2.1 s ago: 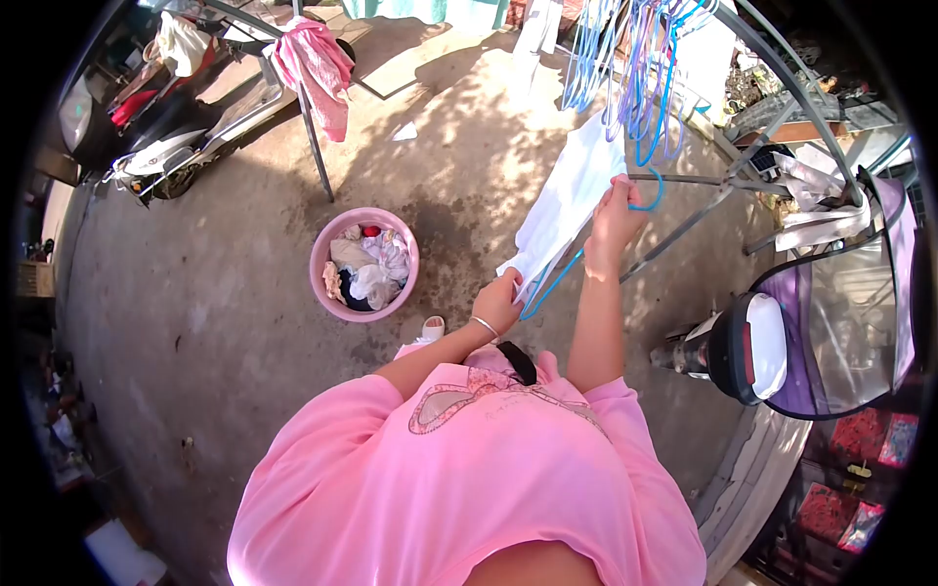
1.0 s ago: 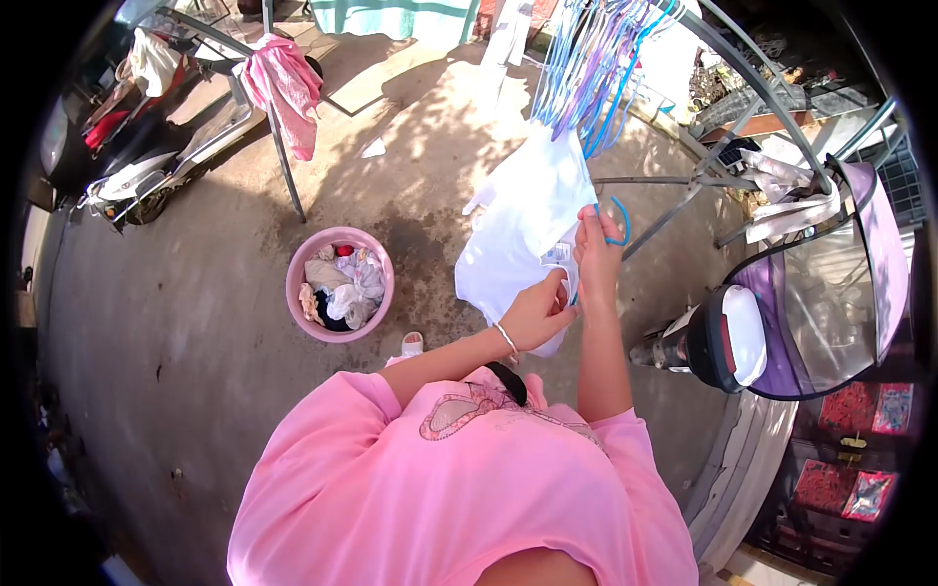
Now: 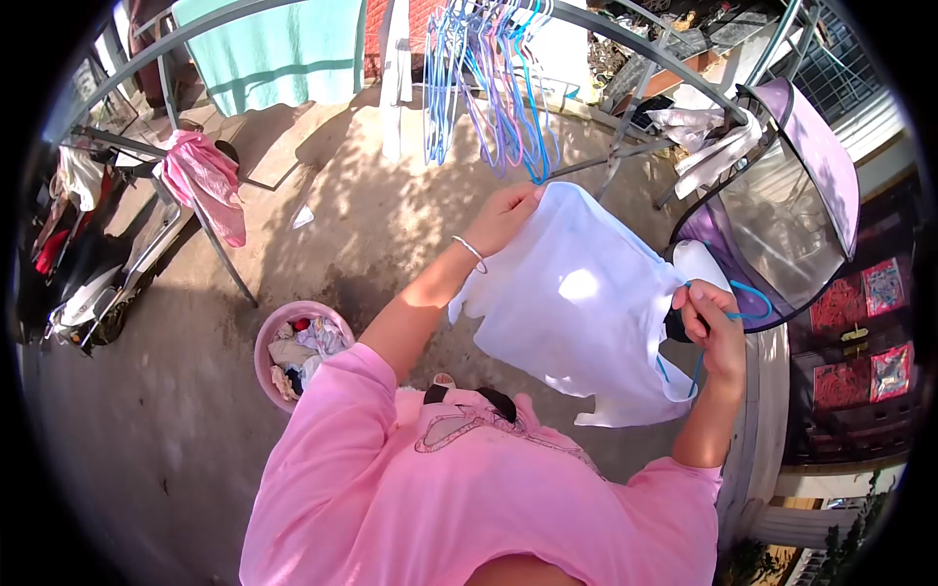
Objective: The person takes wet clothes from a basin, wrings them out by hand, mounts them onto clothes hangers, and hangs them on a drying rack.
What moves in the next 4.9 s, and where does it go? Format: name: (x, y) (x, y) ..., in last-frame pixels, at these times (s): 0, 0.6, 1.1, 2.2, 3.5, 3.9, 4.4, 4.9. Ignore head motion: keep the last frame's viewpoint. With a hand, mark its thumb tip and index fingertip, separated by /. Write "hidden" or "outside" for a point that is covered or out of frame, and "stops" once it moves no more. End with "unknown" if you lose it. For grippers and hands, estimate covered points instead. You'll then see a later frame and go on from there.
white T-shirt: (579, 300) (545, 303) (534, 312) (537, 321) (590, 74) (563, 102) stops
blue plastic hanger: (679, 289) (690, 280) (642, 270) (592, 263) (630, 25) (628, 24) hidden hidden
left hand: (542, 189)/(544, 201) (437, 191)/(445, 201) (474, 247)/(479, 254) (481, 273)/(482, 257) (402, 225)/(397, 222) (405, 257)/(396, 252) (347, 443)/(338, 436) (325, 461)/(318, 457)
right hand: (696, 280)/(678, 302) (683, 286)/(670, 272) (640, 272)/(625, 261) (640, 316)/(639, 306) (625, 48)/(625, 48) (606, 121)/(608, 119) (506, 375)/(504, 374) (407, 358)/(405, 358)

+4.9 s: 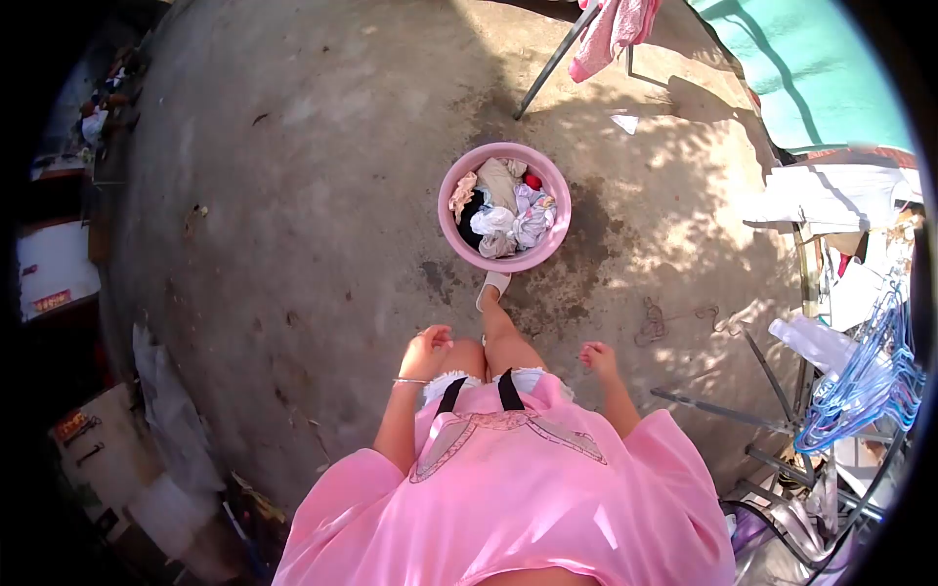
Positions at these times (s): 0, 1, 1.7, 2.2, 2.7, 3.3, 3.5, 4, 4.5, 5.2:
beige garment: (498, 182) (496, 171) (490, 177) (472, 224) (366, 383) (572, 506) (525, 471) outside (187, 423) (345, 463)
left hand: (449, 341)/(446, 327) (435, 279)/(435, 274) (440, 238)/(446, 239) (475, 210)/(482, 186) (374, 382)/(402, 276) (507, 332)/(523, 305) (498, 452)/(547, 378) unknown
right hand: (584, 344)/(582, 341) (491, 194)/(510, 181) (505, 236)/(509, 230) (498, 272)/(551, 207) (402, 367)/(458, 351) (630, 585)/outside (622, 496)/(650, 496) (505, 479)/(583, 457) (437, 392)/(456, 368) (331, 456)/(321, 442)

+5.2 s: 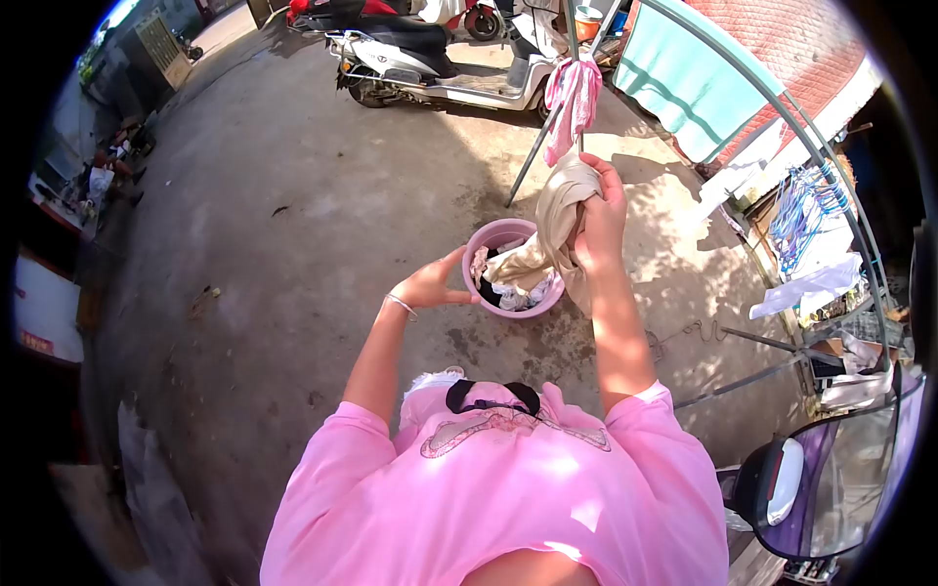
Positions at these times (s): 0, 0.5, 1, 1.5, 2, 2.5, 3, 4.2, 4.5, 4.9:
beige garment: (557, 227) (483, 254) (473, 254) (457, 252) (478, 298) (501, 296) (513, 294) (655, 225) (684, 233) (671, 252)
left hand: (478, 294)/(464, 240) (448, 201)/(486, 187) (430, 216)/(465, 192) (476, 253)/(488, 233) (440, 314)/(489, 261) (514, 301)/(545, 294) (543, 273)/(555, 234) (639, 231)/(645, 208) (672, 227)/(688, 209) (674, 241)/(686, 225)
right hand: (570, 180)/(576, 153) (548, 229)/(556, 201) (513, 293)/(524, 281) (519, 287)/(533, 251) (474, 276)/(486, 222) (526, 247)/(486, 248) (556, 275)/(556, 265) (685, 242)/(688, 226) (687, 268)/(691, 259) (674, 271)/(678, 265)

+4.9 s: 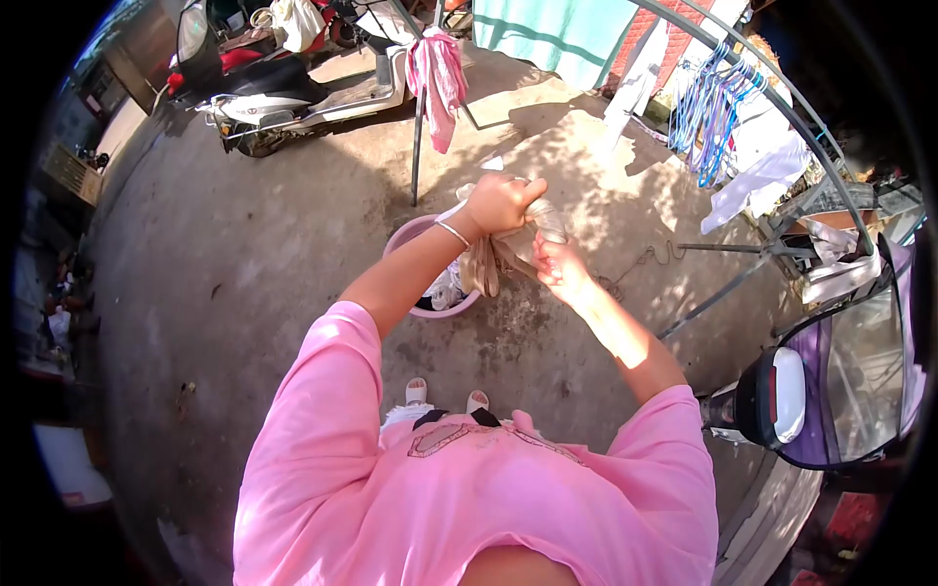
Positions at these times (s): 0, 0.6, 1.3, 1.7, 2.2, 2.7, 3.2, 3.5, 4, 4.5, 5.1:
beige garment: (528, 227) (501, 258) (404, 344) (417, 255) (415, 284) (405, 270) (395, 343) (375, 366) (401, 272) (437, 333) (446, 322)
left hand: (531, 211)/(538, 188) (502, 255)/(495, 231) (441, 339)/(449, 314) (409, 262)/(411, 229) (424, 254)/(417, 238) (411, 263)/(398, 244) (410, 306)/(418, 296) (406, 361)/(422, 346) (389, 297)/(378, 255) (409, 265)/(415, 236) (425, 283)/(414, 258)
right hand: (537, 249)/(540, 239) (524, 259)/(528, 248) (446, 231)/(426, 230) (453, 282)/(452, 260) (425, 292)/(432, 288) (424, 286)/(432, 285) (402, 328)/(352, 337) (393, 315)/(355, 324) (432, 248)/(424, 235) (410, 310)/(417, 305) (439, 302)/(439, 310)

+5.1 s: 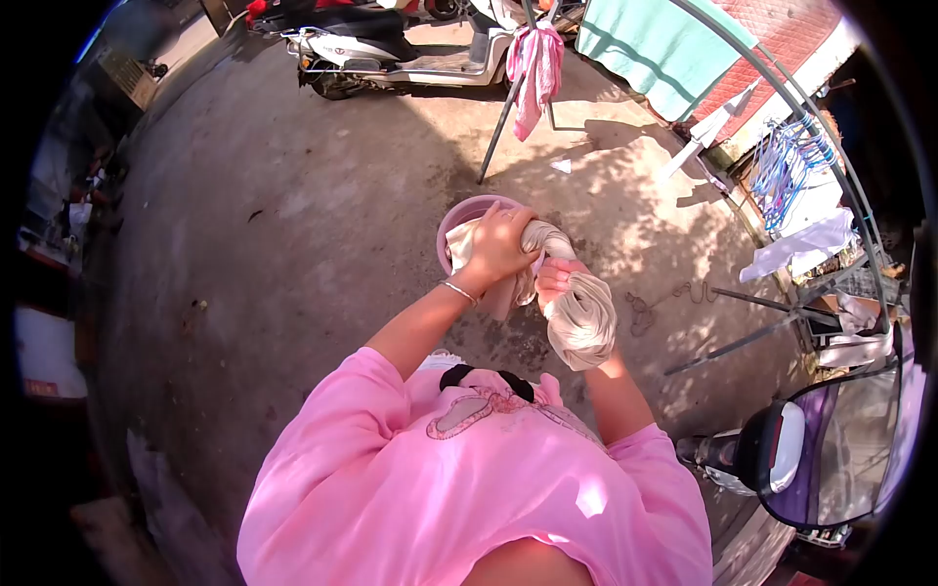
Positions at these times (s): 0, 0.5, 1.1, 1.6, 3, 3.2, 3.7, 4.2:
beige garment: (557, 278) (572, 268) (542, 302) (622, 247) (564, 280) (573, 270) (539, 284) (545, 312)
left hand: (539, 240)/(538, 212) (561, 259)/(570, 252) (574, 299)/(596, 292) (584, 206)/(604, 186) (555, 255)/(568, 232) (569, 250)/(569, 248) (548, 252)/(553, 256) (582, 295)/(580, 276)
right hand: (561, 257)/(562, 263) (655, 266)/(608, 206) (611, 240)/(604, 231) (641, 240)/(640, 224) (563, 271)/(572, 275) (547, 288)/(560, 281) (582, 283)/(619, 258) (566, 249)/(581, 223)

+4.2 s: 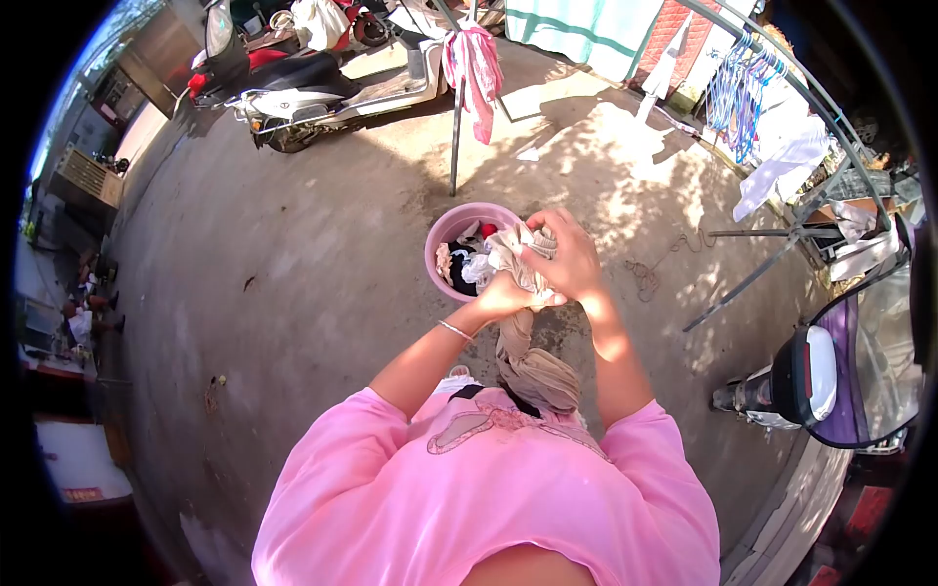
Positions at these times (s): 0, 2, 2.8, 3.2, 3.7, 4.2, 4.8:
beige garment: (525, 315) (504, 342) (618, 309) (590, 320) (552, 284) (443, 297) (448, 264)
left hand: (557, 288)/(552, 269) (613, 294)/(631, 279) (622, 290)/(637, 283) (617, 293)/(633, 286) (566, 264)/(570, 251) (494, 249)/(511, 240) (507, 254)/(492, 235)
right hand: (527, 248)/(535, 218) (593, 229)/(599, 236) (595, 252)/(608, 244) (592, 249)/(608, 243) (599, 232)/(582, 219) (520, 309)/(491, 310) (512, 304)/(513, 278)

